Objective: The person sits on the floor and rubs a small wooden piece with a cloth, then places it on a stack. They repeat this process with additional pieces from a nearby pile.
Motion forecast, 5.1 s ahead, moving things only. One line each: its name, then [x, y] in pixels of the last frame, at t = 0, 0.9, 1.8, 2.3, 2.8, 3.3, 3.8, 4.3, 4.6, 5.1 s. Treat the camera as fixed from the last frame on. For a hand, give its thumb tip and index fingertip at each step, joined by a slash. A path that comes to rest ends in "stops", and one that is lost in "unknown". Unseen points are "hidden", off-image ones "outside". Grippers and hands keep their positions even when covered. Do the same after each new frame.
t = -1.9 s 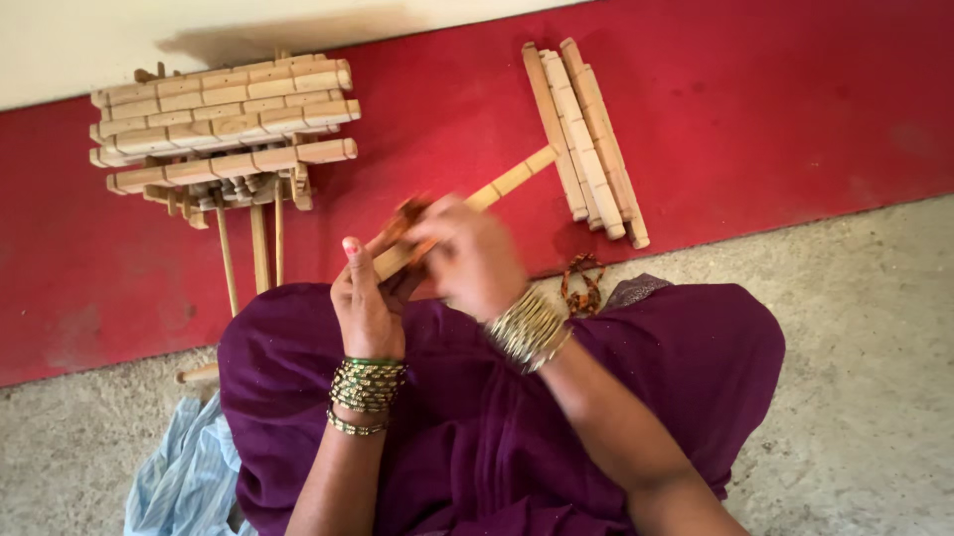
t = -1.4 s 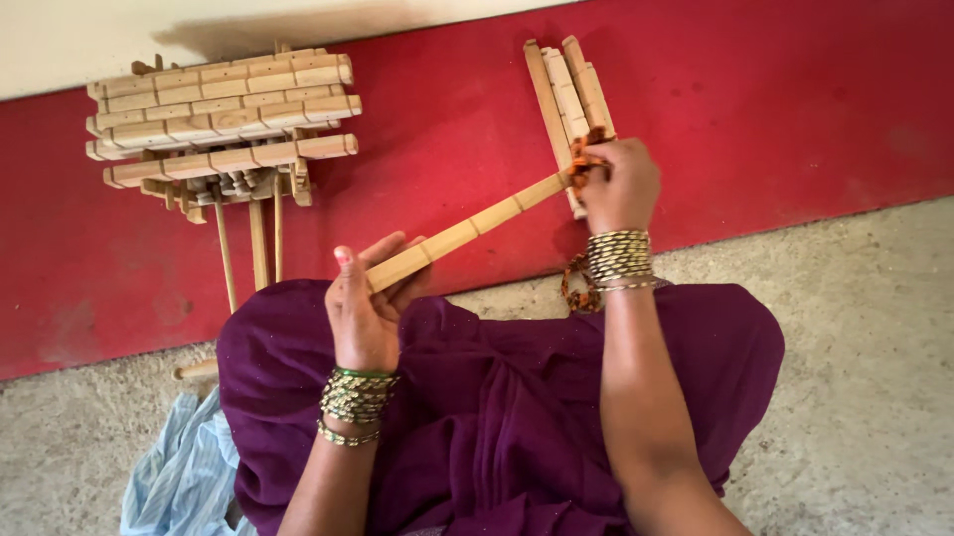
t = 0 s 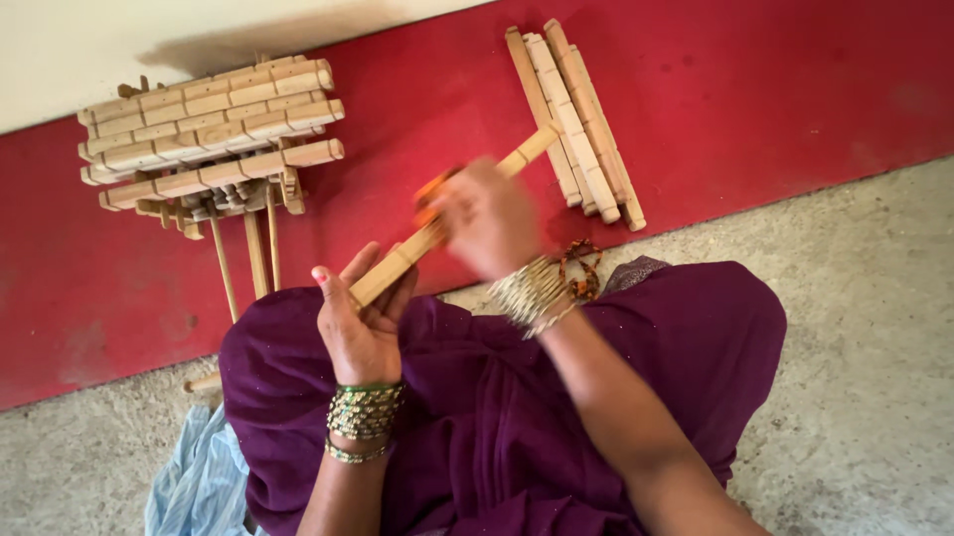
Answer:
notched wooden stick: [455, 213] [447, 228] [442, 204] [441, 219] [431, 208] [442, 214] [428, 208] [447, 227] [465, 210] [441, 215]
orange patterned cloth: [435, 198] [509, 161] [451, 163] [499, 145] [347, 272] [526, 149] [339, 287] [569, 135] [590, 120] [410, 238]
left hand: [310, 275]/[373, 250] [339, 264]/[368, 248] [298, 283]/[349, 249] [290, 296]/[349, 258] [292, 284]/[342, 249] [285, 296]/[348, 260] [285, 285]/[341, 253] [268, 300]/[329, 269] [316, 279]/[367, 268] [314, 282]/[360, 259]
right hand: [441, 198]/[445, 204] [504, 149]/[504, 150] [453, 183]/[447, 177] [499, 150]/[495, 145] [361, 281]/[354, 267] [523, 136]/[532, 127] [354, 300]/[336, 282] [568, 124]/[563, 120] [596, 107]/[597, 100] [414, 236]/[409, 231]

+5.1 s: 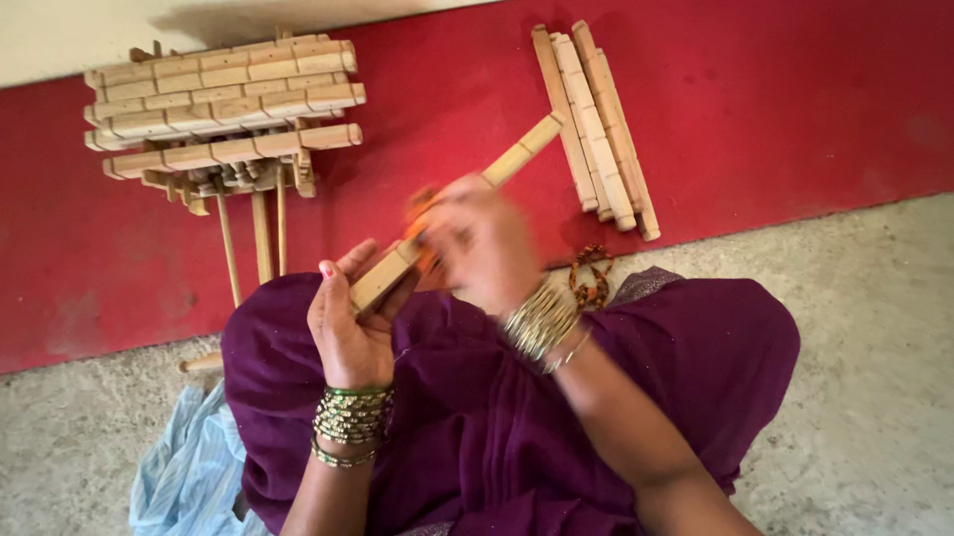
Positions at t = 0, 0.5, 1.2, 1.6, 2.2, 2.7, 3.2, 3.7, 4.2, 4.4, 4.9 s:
notched wooden stick: [456, 210] [478, 231] [517, 174] [511, 174] [527, 184] [525, 179] [519, 180] [512, 194] [513, 196] [505, 195] [505, 183]
orange patterned cloth: [423, 231] [587, 147] [557, 156] [548, 176] [598, 151] [498, 184] [453, 201] [624, 141] [619, 155] [612, 153] [446, 218]
left hand: [323, 268]/[370, 248] [336, 268]/[386, 245] [387, 169]/[413, 161] [385, 192]/[422, 181] [402, 205]/[442, 202] [400, 201]/[449, 201] [397, 205]/[446, 203] [379, 200]/[426, 203] [395, 193]/[439, 208] [376, 193]/[429, 202] [419, 207]/[448, 200]
right hand: [428, 229]/[423, 223] [594, 129]/[588, 120] [557, 148]/[553, 137] [560, 177]/[560, 155] [610, 143]/[603, 129] [500, 193]/[494, 185] [473, 213]/[456, 201] [634, 129]/[626, 120] [632, 147]/[621, 145] [627, 147]/[626, 137] [459, 227]/[441, 211]

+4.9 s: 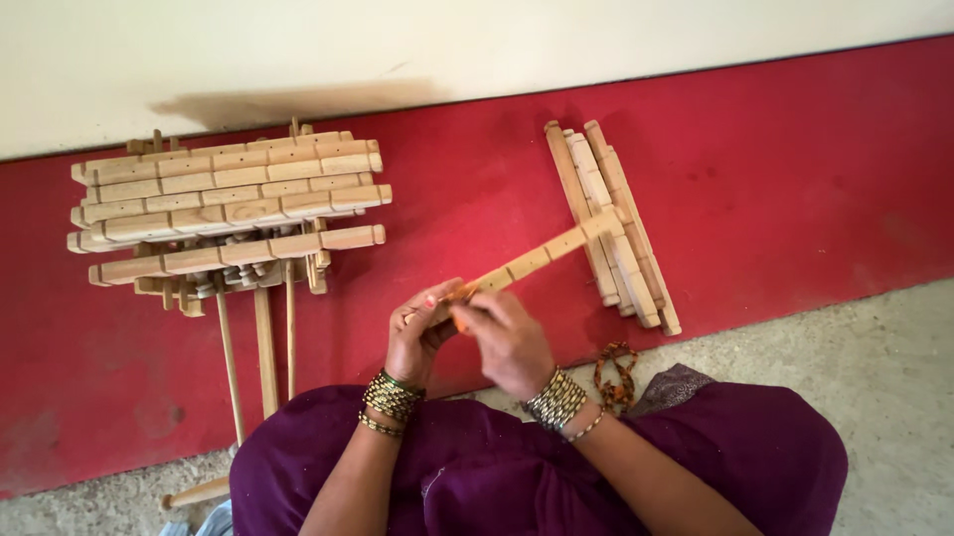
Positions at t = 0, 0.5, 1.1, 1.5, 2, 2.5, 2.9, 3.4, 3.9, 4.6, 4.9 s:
notched wooden stick: [516, 268] [524, 273] [510, 258] [528, 289] [506, 262] [513, 273] [507, 262] [530, 286] [510, 280] [505, 277] [501, 271]
orange patterned cloth: [461, 308] [583, 244] [533, 273] [513, 276] [534, 267] [448, 324] [585, 244] [439, 338] [546, 255] [588, 232] [619, 218]
left hand: [429, 293]/[455, 282] [405, 290]/[443, 284] [386, 285]/[424, 279] [422, 300]/[451, 295] [388, 288]/[424, 283] [409, 295]/[438, 288] [397, 291]/[428, 282] [424, 301]/[451, 288] [400, 299]/[431, 294] [390, 296]/[418, 293] [366, 296]/[390, 289]
right hand: [473, 317]/[456, 301] [612, 247]/[606, 222] [522, 267]/[522, 244] [511, 273]/[509, 258] [537, 259]/[541, 247] [459, 320]/[452, 315] [593, 240]/[592, 215] [448, 335]/[437, 328] [560, 243]/[553, 237] [610, 228]/[608, 224] [638, 228]/[634, 218]

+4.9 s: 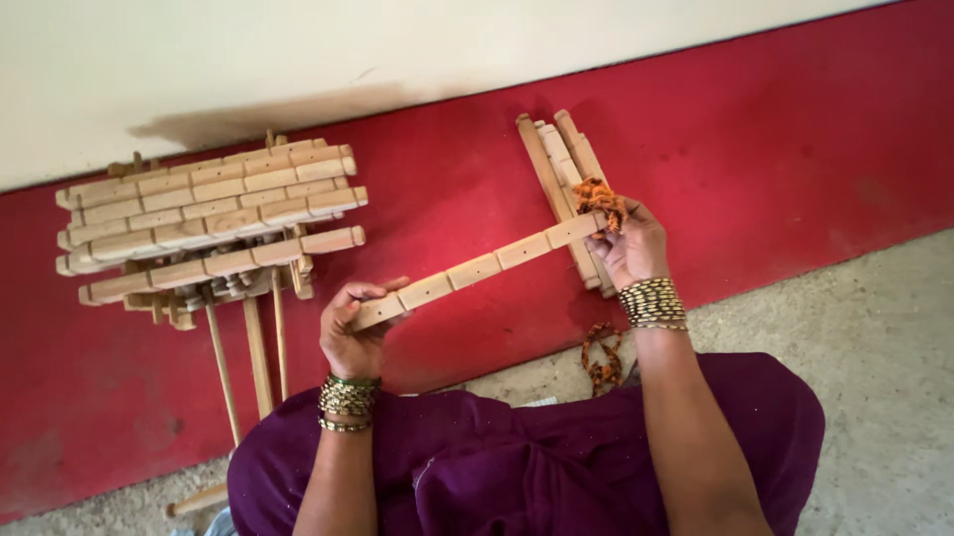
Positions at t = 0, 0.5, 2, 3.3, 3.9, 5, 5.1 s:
notched wooden stick: [486, 265] [459, 271] [484, 288] [479, 269] [479, 275] [464, 268] [466, 267]
orange patterned cloth: [599, 204] [573, 225] [540, 259] [376, 331] [576, 212] [495, 244] [430, 289]
left hand: [354, 299]/[378, 291] [335, 283]/[403, 271] [385, 302]/[420, 295] [357, 314]/[400, 296] [356, 309]/[393, 295] [353, 301]/[400, 287] [357, 300]/[407, 287]
right hand: [618, 213]/[614, 203] [589, 213]/[594, 203] [544, 251]/[543, 248] [401, 360]/[381, 350] [582, 221]/[585, 209] [495, 260]/[489, 259] [444, 307]/[432, 308]

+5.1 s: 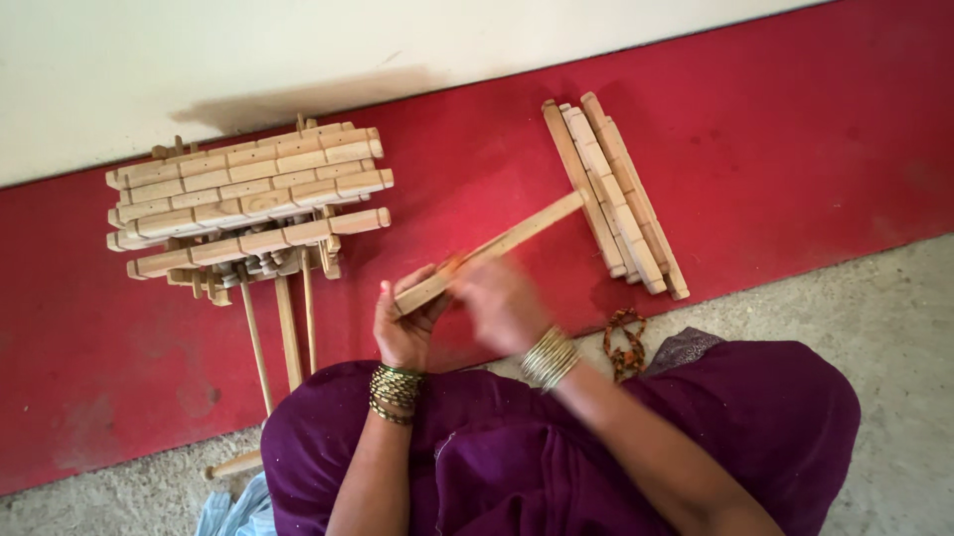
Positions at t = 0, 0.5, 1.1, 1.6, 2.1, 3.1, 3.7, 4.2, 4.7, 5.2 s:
notched wooden stick: [489, 252] [499, 266] [496, 277] [495, 273] [489, 271] [481, 265] [500, 203] [653, 187] [644, 186] [644, 186]
orange patterned cloth: [453, 272] [558, 250] [480, 269] [459, 273] [541, 240] [544, 242] [611, 225] [670, 210] [674, 179] [525, 251]
left hand: [382, 283]/[431, 271] [409, 290]/[444, 274] [394, 296]/[429, 282] [393, 286]/[432, 278] [381, 280]/[426, 278] [403, 283]/[424, 282] [340, 272]/[389, 259] [352, 281]/[382, 273] [368, 264]/[379, 256] [340, 213]/[358, 208]
right hand: [466, 290]/[455, 291] [568, 235]/[562, 225] [491, 276]/[481, 272] [473, 284]/[470, 280] [556, 248]/[553, 248] [548, 236]/[544, 230] [567, 227]/[568, 215] [661, 212]/[662, 201] [678, 169]/[676, 160] [523, 272]/[526, 232]

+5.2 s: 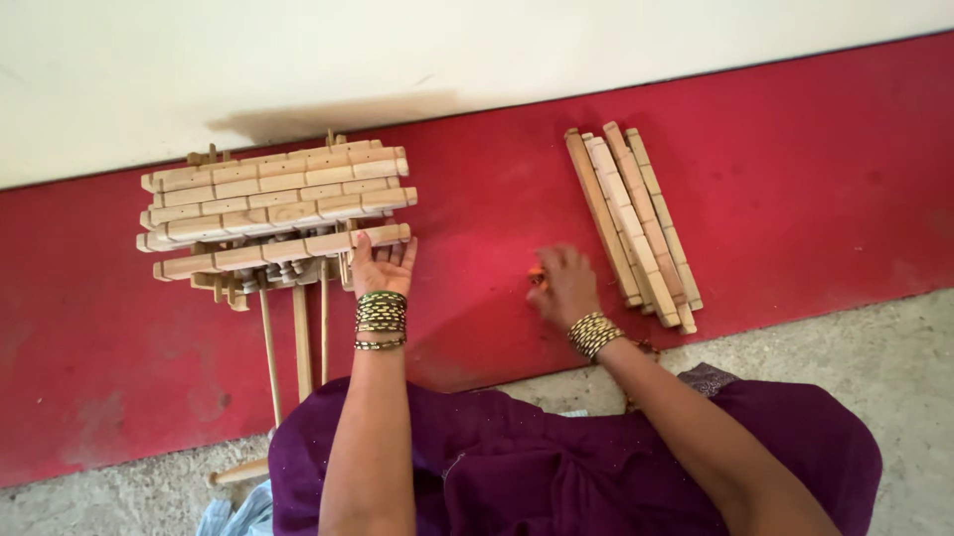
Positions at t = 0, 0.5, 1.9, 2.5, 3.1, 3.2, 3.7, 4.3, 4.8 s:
orange patterned cloth: [538, 274] [524, 282] [544, 279] [419, 324] [413, 334] [412, 336] [565, 256] [495, 281] [462, 295]
notched wooden stick: [283, 252] [280, 235] [496, 314] [501, 309] [506, 310] [505, 309] [498, 301] stops
left hand: [359, 226]/[376, 222] [381, 219]/[385, 214] [391, 311]/[434, 311] [390, 315]/[430, 322] [390, 316]/[446, 315] [387, 316]/[445, 314] [385, 312]/[435, 316] [383, 316]/[433, 320] [387, 310]/[431, 311]
right hand: [535, 294]/[540, 255] [527, 316]/[512, 293] [562, 274]/[542, 275] [440, 342]/[427, 333] [457, 345]/[447, 332] [424, 363]/[408, 348] [576, 277]/[561, 264] [513, 293]/[497, 300] [479, 325]/[458, 305]

